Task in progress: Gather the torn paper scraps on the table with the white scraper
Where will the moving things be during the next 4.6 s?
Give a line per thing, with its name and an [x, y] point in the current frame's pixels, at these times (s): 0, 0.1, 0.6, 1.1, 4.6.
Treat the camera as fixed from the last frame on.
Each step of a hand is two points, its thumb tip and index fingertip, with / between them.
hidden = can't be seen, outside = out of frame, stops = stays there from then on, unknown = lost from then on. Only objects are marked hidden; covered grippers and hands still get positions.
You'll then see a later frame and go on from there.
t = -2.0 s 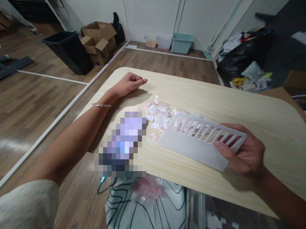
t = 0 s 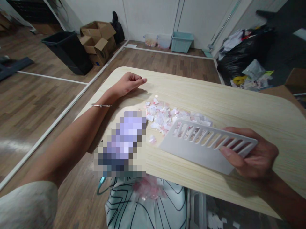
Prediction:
white slotted plastic scraper: [206, 145] [205, 148] [198, 153] [197, 156] hidden
right hand: [216, 144]/[218, 131] [216, 145]/[217, 132] [210, 150]/[212, 136] [213, 155]/[210, 146] unknown

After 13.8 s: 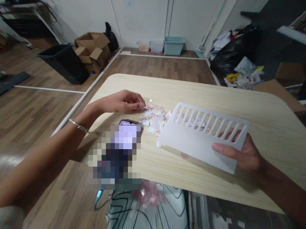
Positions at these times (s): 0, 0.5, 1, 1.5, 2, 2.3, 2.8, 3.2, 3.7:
white slotted plastic scraper: [205, 135] [209, 134] [204, 139] [206, 139] [206, 136] [207, 136] [204, 141] [204, 144] [204, 138]
left hand: [145, 108]/[144, 109] [151, 95]/[143, 100] [150, 97]/[138, 100] [150, 104]/[138, 107] [125, 149]/[141, 125] [123, 145]/[141, 120] [147, 92]/[143, 98] [146, 95]/[140, 100] [143, 92]/[137, 97]
right hand: [205, 146]/[210, 142] [209, 143]/[219, 139] [204, 146]/[205, 143] [205, 149]/[208, 149] [204, 146]/[208, 144] [206, 144]/[205, 143] [204, 147]/[206, 148] [205, 151]/[204, 148] [205, 148]/[204, 150]

